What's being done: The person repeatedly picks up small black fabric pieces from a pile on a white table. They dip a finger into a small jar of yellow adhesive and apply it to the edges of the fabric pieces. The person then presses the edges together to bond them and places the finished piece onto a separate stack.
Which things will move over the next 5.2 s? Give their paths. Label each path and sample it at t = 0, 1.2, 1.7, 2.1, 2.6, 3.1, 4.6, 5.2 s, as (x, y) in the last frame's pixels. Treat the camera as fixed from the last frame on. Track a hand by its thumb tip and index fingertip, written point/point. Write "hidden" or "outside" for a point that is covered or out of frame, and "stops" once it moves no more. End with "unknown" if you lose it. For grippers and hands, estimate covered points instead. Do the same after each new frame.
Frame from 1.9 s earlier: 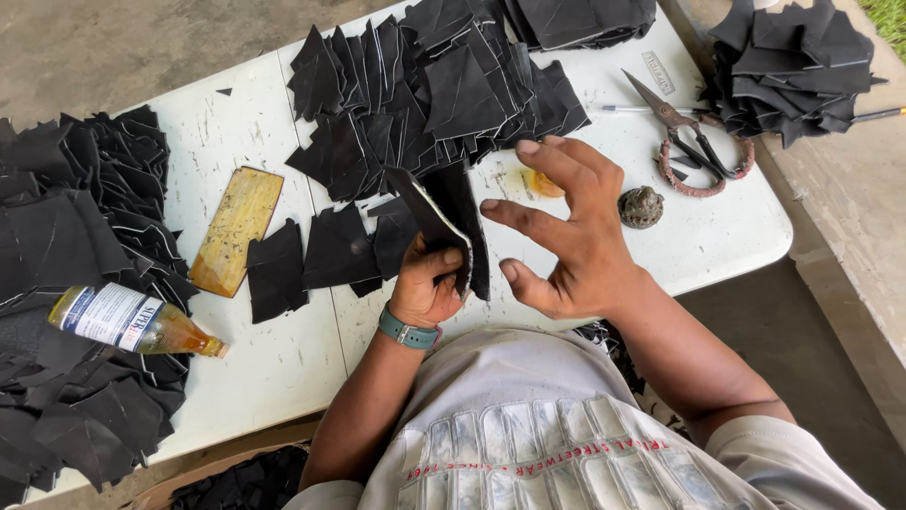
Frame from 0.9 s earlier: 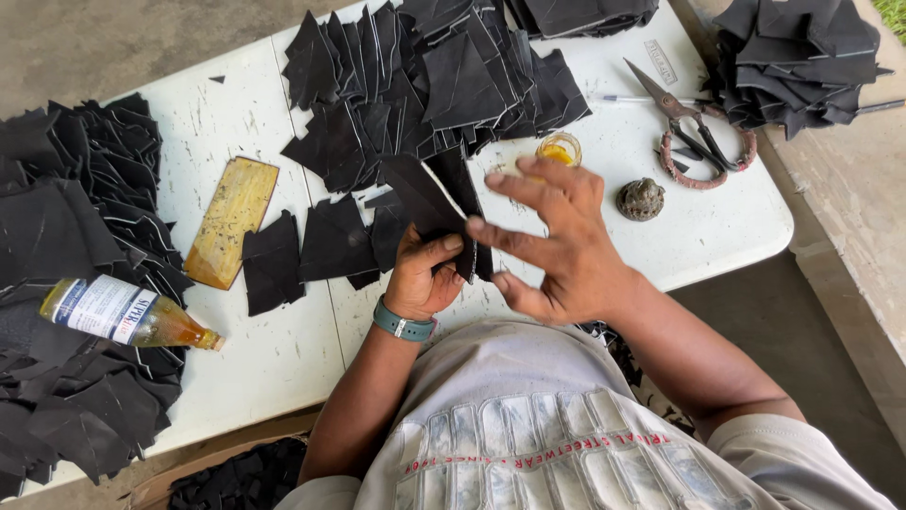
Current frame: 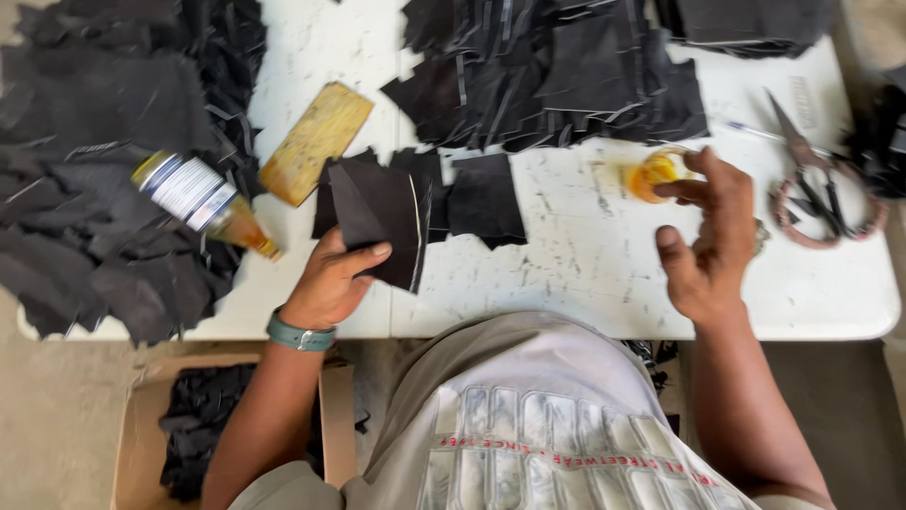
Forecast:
bunch of black fabric pieces: (379, 220) (340, 359) (394, 286) stops
bunch of black fabric pieces: (592, 64) (592, 64) (592, 64) (592, 64) (640, 60) (627, 75) (624, 235) (634, 235)
left hand: (381, 248)/(389, 216) (310, 337)/(281, 322) (401, 145)/(391, 110) (463, 214)/(449, 188) (659, 85)/(654, 68) (634, 120)/(643, 84) (630, 230)/(648, 168) (655, 236)/(640, 173)
right hand: (661, 229)/(705, 154) (570, 263)/(565, 185) (818, 246)/outside (676, 285)/(703, 214) (653, 291)/(667, 231) (639, 282)/(653, 224) (683, 239)/(759, 162) (693, 217)/(742, 161)

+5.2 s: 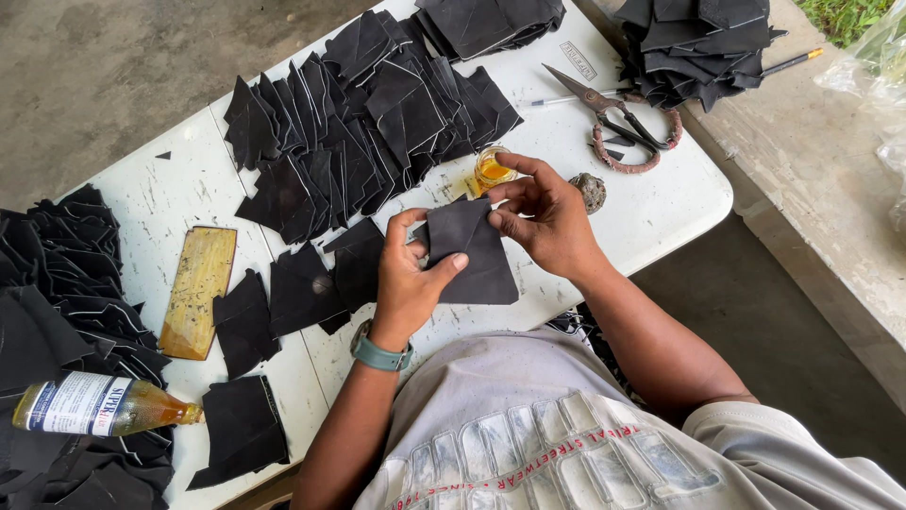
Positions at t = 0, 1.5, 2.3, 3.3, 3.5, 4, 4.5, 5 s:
bunch of black fabric pieces: (467, 252) (401, 245) (394, 243) (387, 253) (376, 260) (369, 262) (465, 226) (453, 270)
left hand: (468, 253)/(432, 206) (405, 234)/(397, 214) (377, 237)/(367, 219) (357, 245)/(347, 225) (360, 244)/(349, 228) (358, 246)/(347, 228) (385, 261)/(377, 215) (405, 267)/(402, 228)
right hand: (492, 219)/(499, 157) (480, 271)/(475, 184) (467, 265)/(487, 212) (462, 276)/(485, 206) (461, 276)/(482, 208) (460, 277)/(478, 210) (458, 254)/(478, 170) (487, 282)/(465, 217)

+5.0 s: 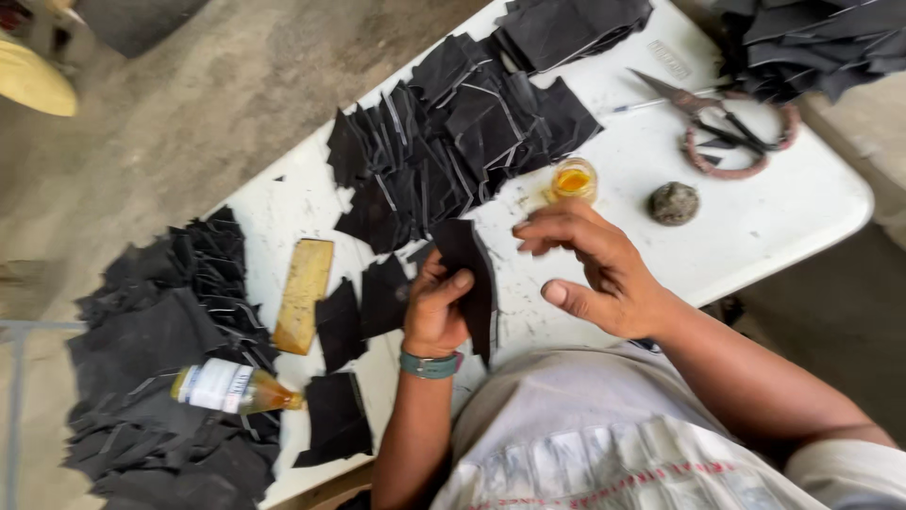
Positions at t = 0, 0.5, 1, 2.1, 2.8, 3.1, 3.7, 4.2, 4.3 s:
bunch of black fabric pieces: (467, 283) (464, 286) (459, 285) (456, 264) (443, 262) (468, 269) (464, 258) (450, 252) (444, 254)
left hand: (469, 272)/(467, 234) (461, 275)/(466, 239) (452, 274)/(463, 247) (444, 261)/(438, 234) (447, 274)/(434, 238) (471, 279)/(464, 238) (464, 266)/(456, 225) (454, 262)/(444, 224) (449, 262)/(438, 225)
right hand: (544, 291)/(523, 225) (525, 305)/(495, 251) (515, 313)/(485, 271) (502, 309)/(501, 237) (562, 229)/(560, 183) (576, 229)/(581, 189) (532, 305)/(497, 257) (526, 300)/(502, 270) (543, 267)/(530, 241)

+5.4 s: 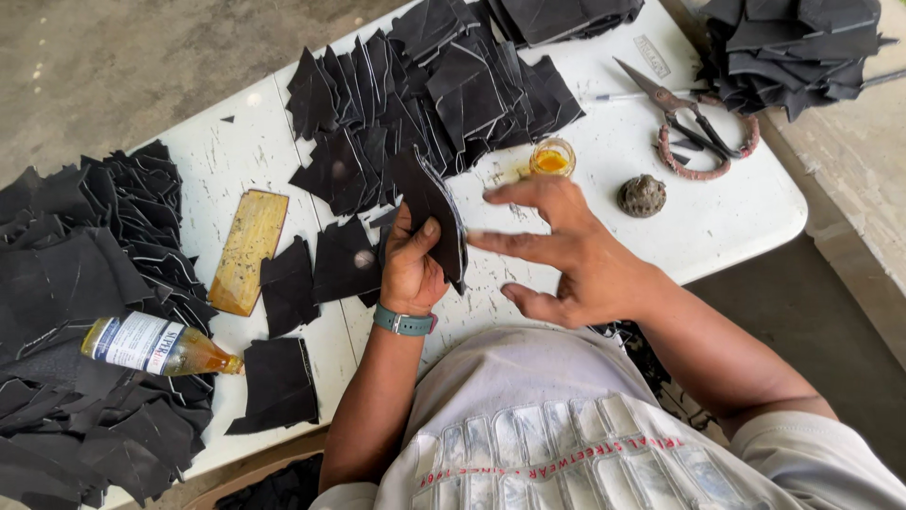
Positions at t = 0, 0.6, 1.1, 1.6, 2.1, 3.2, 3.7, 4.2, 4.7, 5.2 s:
bunch of black fabric pieces: (432, 213) (423, 210) (423, 213) (415, 216) (425, 213) (440, 208) (436, 206) (435, 212) (442, 218) (458, 245)
left hand: (433, 221)/(429, 188) (428, 220)/(423, 188) (431, 221)/(424, 187) (425, 227)/(416, 191) (429, 223)/(423, 186) (446, 216)/(441, 179) (445, 214)/(438, 178) (446, 217)/(439, 179) (452, 224)/(443, 185) (462, 250)/(469, 188)
right hand: (513, 294)/(476, 243) (495, 315)/(460, 290) (490, 272)/(457, 224) (561, 198)/(557, 160) (559, 197)/(556, 162) (508, 275)/(476, 239) (505, 310)/(470, 277) (506, 263)/(472, 237) (509, 261)/(474, 238) (530, 219)/(485, 197)

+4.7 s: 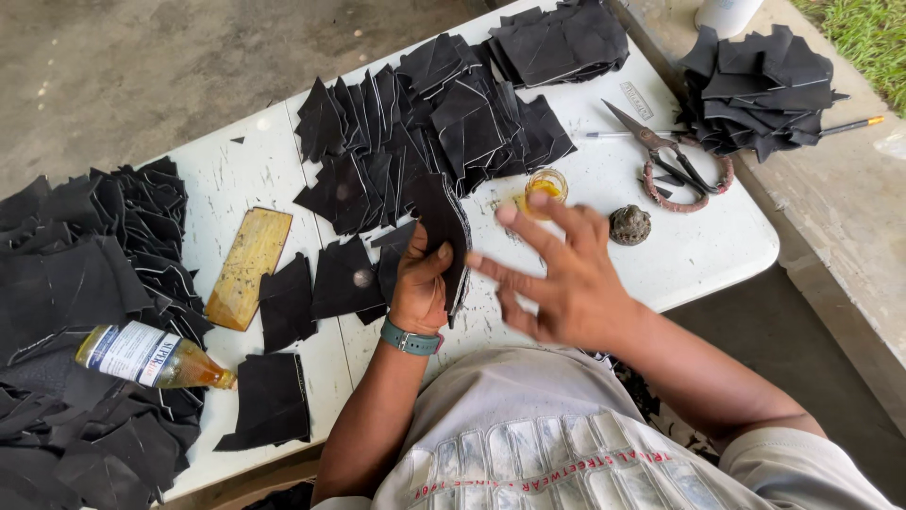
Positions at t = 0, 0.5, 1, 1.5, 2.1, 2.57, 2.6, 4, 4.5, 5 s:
bunch of black fabric pieces: (442, 241) (459, 264) (333, 264) (313, 363) (329, 375) (355, 362) stops
bunch of black fabric pieces: (466, 125) (466, 125) (466, 125) (466, 125) (466, 125) (475, 123) (476, 122) (544, 190) (531, 229) (529, 250)
left hand: (448, 249)/(440, 212) (459, 272)/(466, 215) (332, 275)/(322, 235) (317, 368)/(290, 344) (348, 354)/(299, 326) (490, 161)/(475, 126) (490, 157)/(475, 122) (535, 248)/(535, 197) (504, 187)/(503, 190) (517, 205)/(510, 200)
right hand: (505, 282)/(473, 259) (524, 244)/(485, 221) (604, 207)/(608, 151) (578, 206)/(605, 150) (570, 226)/(576, 171) (571, 250)/(575, 191) (575, 249)/(579, 190) (550, 210)/(601, 120) (540, 245)/(553, 149) (539, 240)/(549, 150)

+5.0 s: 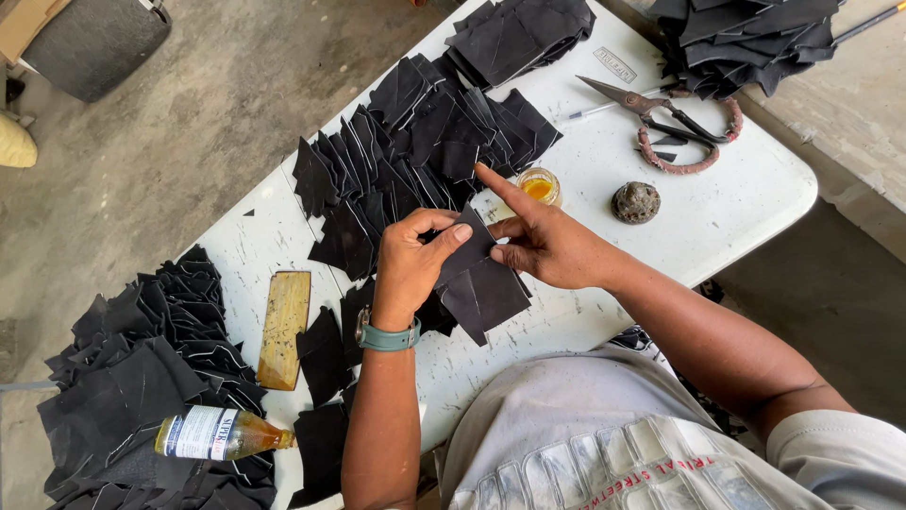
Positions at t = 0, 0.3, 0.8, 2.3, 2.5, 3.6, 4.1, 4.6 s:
bunch of black fabric pieces: (478, 279) (483, 262) (497, 272) (445, 307) (442, 305) (424, 321) stops
left hand: (468, 228)/(463, 223) (456, 248)/(416, 209) (497, 287)/(505, 256) (446, 314)/(448, 261) (444, 313)/(444, 260) (423, 322)/(421, 266) stops
right hand: (498, 259)/(484, 166) (501, 235)/(505, 142) (519, 249)/(506, 162) (485, 272)/(448, 237) (486, 276)/(447, 241) (476, 298)/(437, 248) (462, 306)/(419, 264) (467, 300)/(434, 261)

